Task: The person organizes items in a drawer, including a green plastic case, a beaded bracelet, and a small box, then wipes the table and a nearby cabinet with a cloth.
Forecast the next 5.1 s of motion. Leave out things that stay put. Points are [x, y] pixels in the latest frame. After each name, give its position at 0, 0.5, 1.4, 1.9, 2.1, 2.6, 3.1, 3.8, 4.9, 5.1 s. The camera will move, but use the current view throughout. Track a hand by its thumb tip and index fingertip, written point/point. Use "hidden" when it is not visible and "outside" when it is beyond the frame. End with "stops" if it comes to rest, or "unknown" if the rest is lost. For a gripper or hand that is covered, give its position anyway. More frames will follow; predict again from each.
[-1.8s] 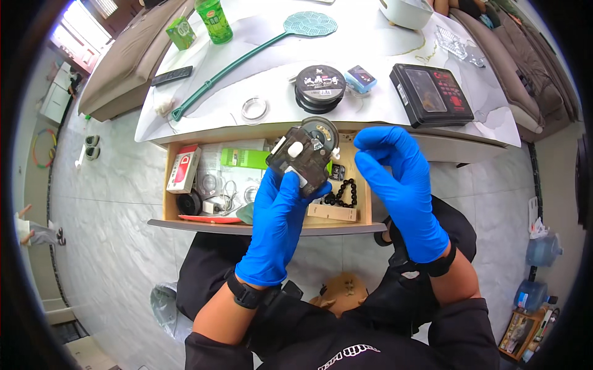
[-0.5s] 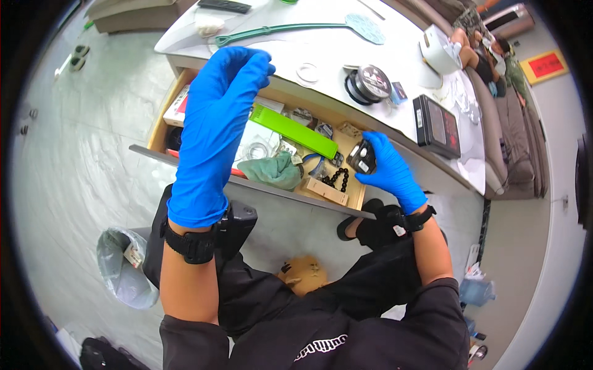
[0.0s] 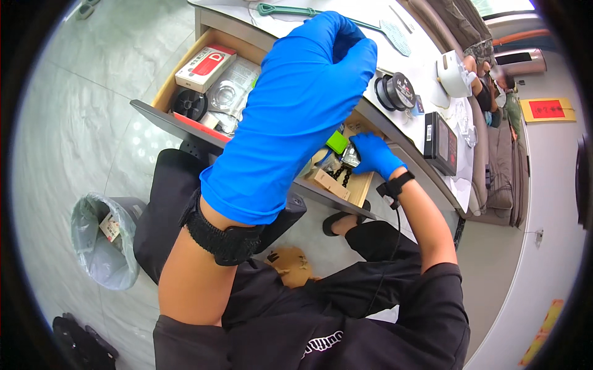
small black plastic device: [351, 155] hidden hidden hidden [365, 143] stops
long green plastic case: [336, 142] [294, 110] [355, 100] [374, 106] [347, 95] [353, 122] [388, 145] [404, 157] [415, 166] [398, 148]
left hand: [364, 50]/[357, 48] [305, 7]/[306, 10] [295, 20]/[287, 18] [413, 130]/[397, 94] [318, 51]/[331, 56] [350, 78]/[354, 86] [383, 82]/[394, 105] [415, 119]/[414, 134] [455, 192]/[442, 154] [435, 172]/[424, 145]
right hand: [357, 169]/[352, 141] [339, 144]/[341, 123] [394, 154]/[370, 149] [411, 179]/[446, 148] [428, 177]/[461, 145] [391, 182]/[368, 160] [401, 238]/[375, 206] [428, 267]/[375, 236] [446, 275]/[398, 263] [404, 260]/[370, 222]

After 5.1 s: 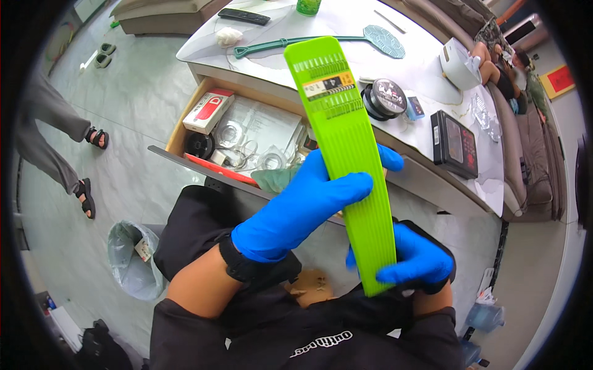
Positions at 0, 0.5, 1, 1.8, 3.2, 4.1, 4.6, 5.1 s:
long green plastic case: [355, 162] [355, 159] [358, 173] [406, 159] [321, 162] [329, 142] [311, 128] [311, 133]
left hand: [377, 183]/[385, 154] [380, 181]/[373, 158] [382, 211]/[371, 187] [376, 203]/[363, 175] [356, 178]/[353, 179] [382, 231]/[376, 226] [380, 236]/[376, 234] [366, 254]/[362, 246]
right hand: [380, 283]/[350, 242] [365, 221]/[376, 182] [361, 222]/[368, 191] [388, 196]/[388, 172] [342, 229]/[354, 191] [358, 184]/[364, 163] [344, 150]/[346, 130] [359, 195]/[356, 187]

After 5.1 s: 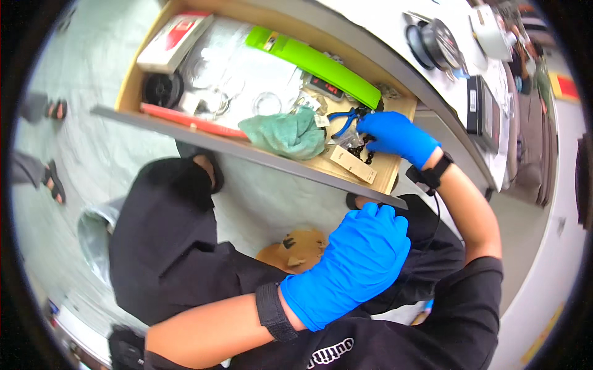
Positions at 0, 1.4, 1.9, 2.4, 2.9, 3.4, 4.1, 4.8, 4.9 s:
black beaded bracelet: [362, 151] [463, 174] [464, 204] [473, 199] [473, 186] [468, 192] [456, 220] [445, 228] [439, 225]
left hand: [398, 241]/[394, 231] [421, 183]/[412, 177] [431, 173]/[413, 183] [475, 158]/[455, 150] [446, 165]/[438, 158] [443, 181]/[423, 199] [436, 210]/[432, 205] [441, 218]/[426, 225] [438, 209]/[424, 217]
right hand: [369, 147]/[367, 137] [487, 162]/[469, 201] [507, 149]/[487, 176] [484, 153]/[467, 169] [501, 140]/[484, 160] [495, 147]/[488, 193] [465, 207]/[439, 235] [440, 194]/[409, 216] [443, 195]/[411, 217]

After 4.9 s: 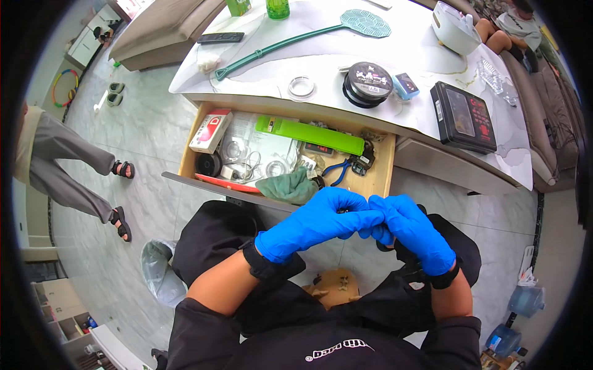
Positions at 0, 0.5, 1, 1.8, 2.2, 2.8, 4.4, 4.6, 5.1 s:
black beaded bracelet: [378, 228] [387, 216] [370, 196] [384, 202] [381, 189] [367, 198] [377, 222] [354, 229] [357, 230]
left hand: [376, 215]/[376, 227] [369, 219]/[387, 208] [369, 214]/[364, 222] [376, 229]/[371, 243] [365, 205]/[364, 226] [362, 177]/[362, 206] [363, 248]/[362, 242] [366, 249]/[371, 238] [360, 251]/[360, 237]
right hand: [377, 202]/[364, 228] [415, 187]/[405, 219] [390, 173]/[378, 208] [385, 173]/[377, 186] [384, 175]/[377, 155] [360, 206]/[351, 203] [400, 218]/[382, 240] [379, 223]/[367, 239] [374, 226]/[370, 251]

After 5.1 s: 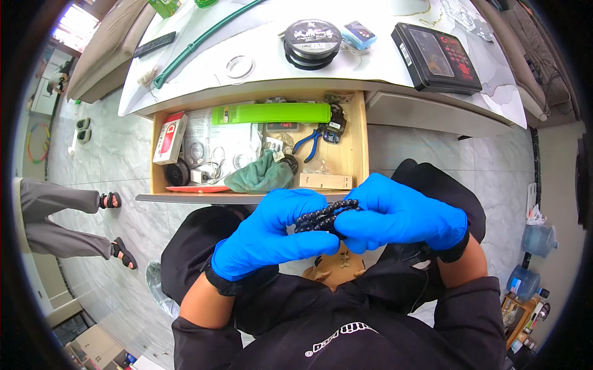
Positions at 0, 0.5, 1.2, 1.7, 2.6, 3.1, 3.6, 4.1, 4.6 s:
black beaded bracelet: [326, 218] [340, 247] [379, 218] [385, 224] [361, 149] [338, 136] [329, 143] stops
left hand: [333, 243]/[334, 224] [323, 278]/[320, 252] [341, 245]/[343, 237] [357, 260]/[349, 240] [330, 263]/[327, 256] [333, 261]/[330, 257] [345, 267]/[341, 264] [357, 266]/[344, 260] [329, 237]/[324, 228]
right hand: [340, 215]/[347, 240] [348, 274]/[346, 254] [418, 220]/[398, 235] [447, 208]/[421, 235] [366, 140]/[368, 154] [331, 139]/[341, 133] [324, 177]/[324, 167] [320, 189]/[322, 171] [314, 177]/[319, 158]

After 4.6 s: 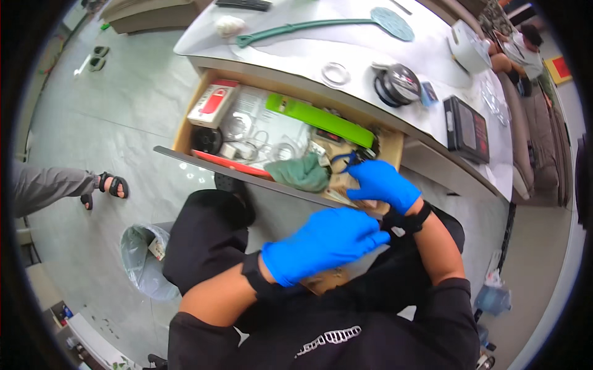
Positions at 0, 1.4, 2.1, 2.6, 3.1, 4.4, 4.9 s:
small tan cardboard box: [352, 191] [423, 206] [399, 197] [403, 197] [371, 168] [383, 175] [371, 178]
left hand: [383, 241]/[370, 235] [405, 232]/[399, 199] [417, 231]/[399, 187] [411, 228]/[388, 179] [383, 186]/[375, 169] [391, 189]/[386, 171] [383, 193]/[375, 176]
right hand: [349, 191]/[354, 176] [468, 191]/[406, 168] [440, 199]/[424, 145] [427, 183]/[438, 153] [456, 167]/[426, 136] [489, 124]/[421, 92] [442, 254]/[454, 222]

